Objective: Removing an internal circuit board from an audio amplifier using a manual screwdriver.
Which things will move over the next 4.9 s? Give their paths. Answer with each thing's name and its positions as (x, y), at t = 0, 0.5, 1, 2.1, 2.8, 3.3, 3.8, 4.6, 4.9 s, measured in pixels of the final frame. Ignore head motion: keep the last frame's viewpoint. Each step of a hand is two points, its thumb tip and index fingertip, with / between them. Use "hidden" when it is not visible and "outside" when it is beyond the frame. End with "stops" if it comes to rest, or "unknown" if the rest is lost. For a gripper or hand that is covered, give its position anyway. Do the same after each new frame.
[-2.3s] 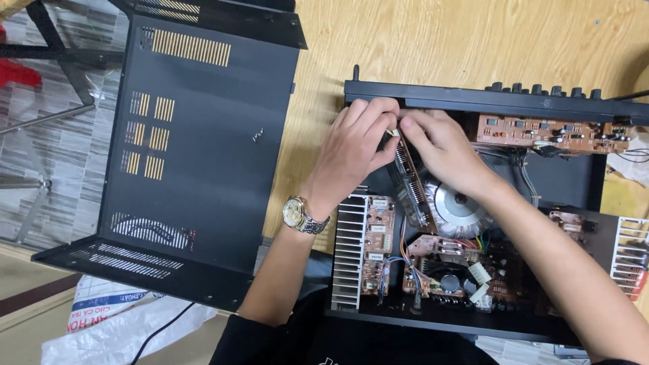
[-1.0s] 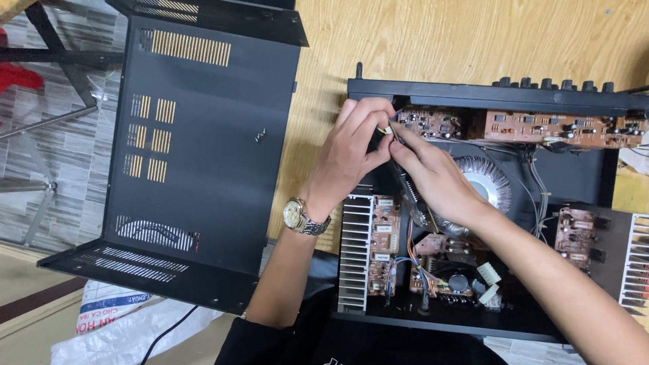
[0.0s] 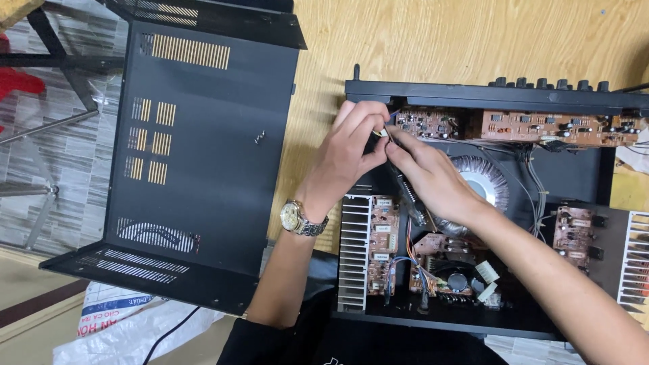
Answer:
brown circuit board with VU meter display: (410, 184) (414, 166) (416, 175) (421, 161) (418, 157) stops
left hand: (390, 135)/(383, 136) (364, 119)/(365, 113) (353, 143)/(361, 137) (354, 161)/(359, 138) (355, 154)/(355, 138) (359, 160)/(357, 134) (358, 161)/(357, 136) (375, 160)/(374, 147) (379, 156)/(377, 148)
right hand: (392, 143)/(385, 131) (414, 131)/(389, 136) (410, 127)/(380, 159) (467, 192)/(479, 140) (460, 187)/(474, 140) (464, 183)/(479, 135) (470, 177)/(481, 132) (474, 171)/(478, 133) (469, 163)/(471, 147)

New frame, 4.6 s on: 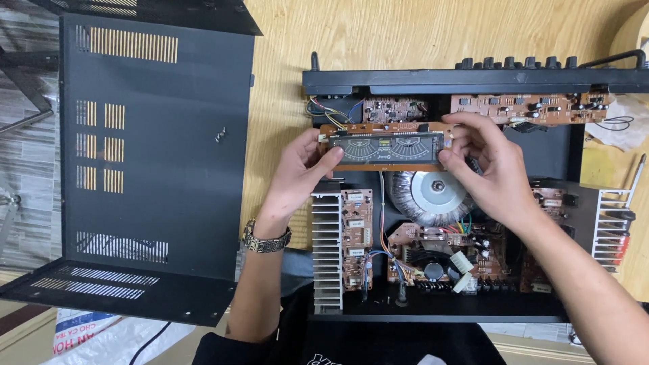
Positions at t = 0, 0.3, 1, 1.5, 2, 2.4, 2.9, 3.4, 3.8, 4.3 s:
brown circuit board with VU meter display: (385, 148) (385, 149) (385, 151) (383, 146) (386, 142) (380, 130) (380, 132) (374, 137) (368, 135) (366, 133)
left hand: (341, 156)/(340, 141) (344, 152)/(343, 142) (339, 146)/(343, 145) (319, 143)/(328, 136) (321, 145)/(331, 132) (320, 143)/(324, 125) (321, 145)/(323, 125) (320, 149)/(322, 127) (315, 149)/(320, 126) (313, 148)/(316, 127)
right hand: (444, 159)/(445, 120) (438, 151)/(440, 134) (453, 141)/(440, 133) (447, 148)/(444, 124) (445, 150)/(448, 111) (439, 187)/(444, 179) (448, 180)/(449, 177) (433, 188)/(436, 185) (432, 185)/(431, 184) (426, 184)/(428, 184)

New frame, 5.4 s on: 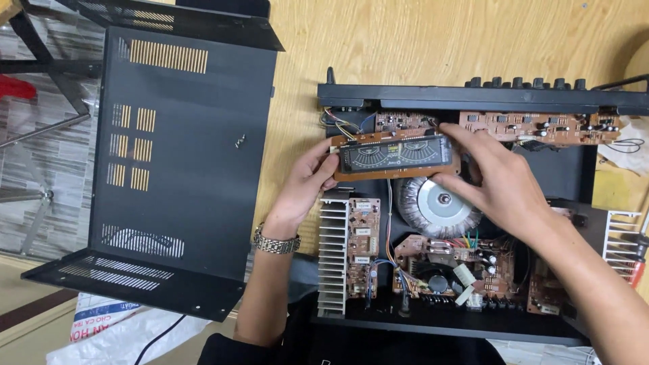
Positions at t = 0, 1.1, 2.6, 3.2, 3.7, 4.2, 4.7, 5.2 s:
left hand: (338, 159)/(346, 137) (334, 156)/(339, 148) (332, 157)/(334, 143) (330, 154)/(336, 147) (333, 153)/(336, 145) (336, 153)/(334, 149) (335, 155)/(335, 148) (342, 155)/(343, 147)
right hand: (441, 182)/(447, 124) (435, 176)/(440, 130) (439, 175)/(439, 133) (440, 174)/(442, 133) (455, 170)/(459, 129) (451, 173)/(454, 130) (450, 177)/(453, 135) (451, 175)/(450, 139)

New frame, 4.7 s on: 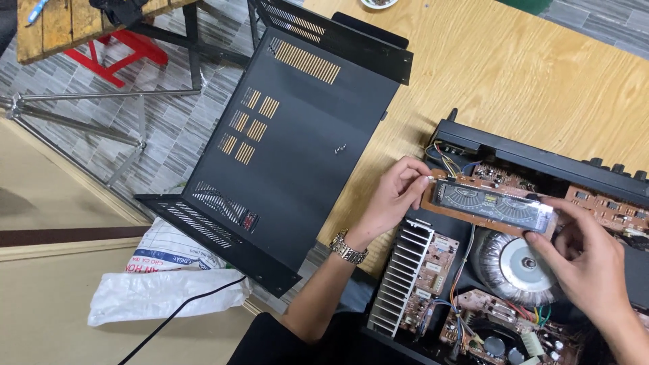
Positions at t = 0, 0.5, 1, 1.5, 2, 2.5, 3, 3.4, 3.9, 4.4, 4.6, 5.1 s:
right hand: (533, 241)/(549, 202) (535, 240)/(544, 204) (534, 240)/(544, 206) (530, 239)/(538, 203) (529, 238)/(537, 202) (534, 240)/(543, 204) (536, 240)/(547, 206) (539, 242)/(549, 206) (523, 231)/(537, 200) (526, 228)/(537, 197) stops

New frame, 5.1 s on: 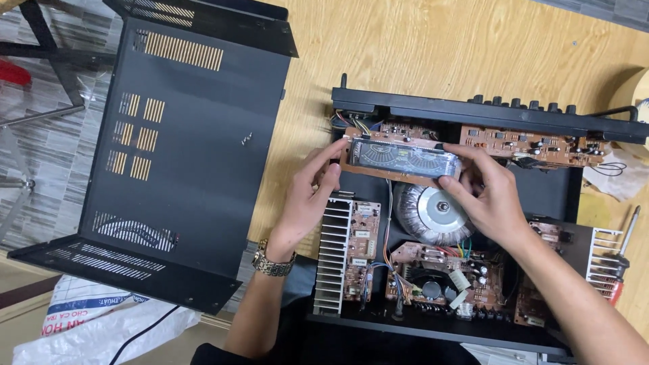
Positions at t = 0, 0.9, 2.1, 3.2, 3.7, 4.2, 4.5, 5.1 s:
brown circuit board with VU meter display: (401, 158) (399, 161) (421, 164) (404, 160) (403, 163) (399, 161) stops
left hand: (337, 165)/(346, 141) (343, 146)/(346, 148) (400, 156)/(410, 140) (441, 141)/(432, 141) (443, 147)/(434, 142) (369, 136)/(370, 138) (337, 149)/(341, 141) (348, 141)/(355, 128)
right hand: (446, 177)/(449, 147) (445, 179)/(447, 148) (454, 184)/(453, 150) (438, 179)/(458, 146) stops

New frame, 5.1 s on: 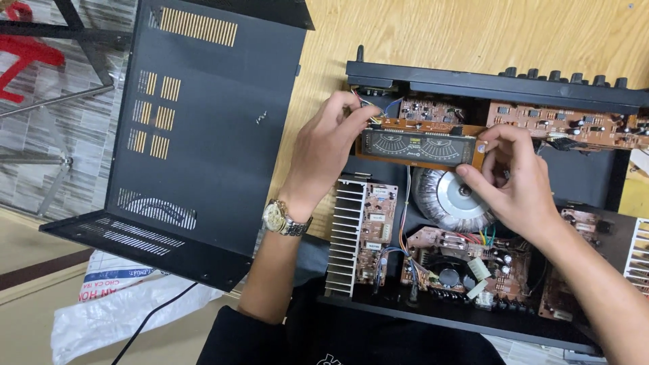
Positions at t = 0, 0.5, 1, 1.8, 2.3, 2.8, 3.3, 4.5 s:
brown circuit board with VU meter display: (420, 146) (421, 147) (421, 144) (426, 149) (431, 148) (432, 149) (433, 150) (412, 148)
left hand: (367, 123)/(376, 109) (370, 116)/(372, 112) (266, 124)/(264, 119) (361, 135)/(362, 130) (358, 128)/(361, 119) (361, 100)/(363, 91) (358, 102)/(358, 102) (355, 148)/(364, 140)
right hand: (464, 171)/(488, 137) (465, 173)/(488, 137) (468, 170)/(475, 132) (463, 181)/(472, 126) (475, 176)/(479, 130) (479, 173)/(479, 133) (481, 174)/(482, 133) outside

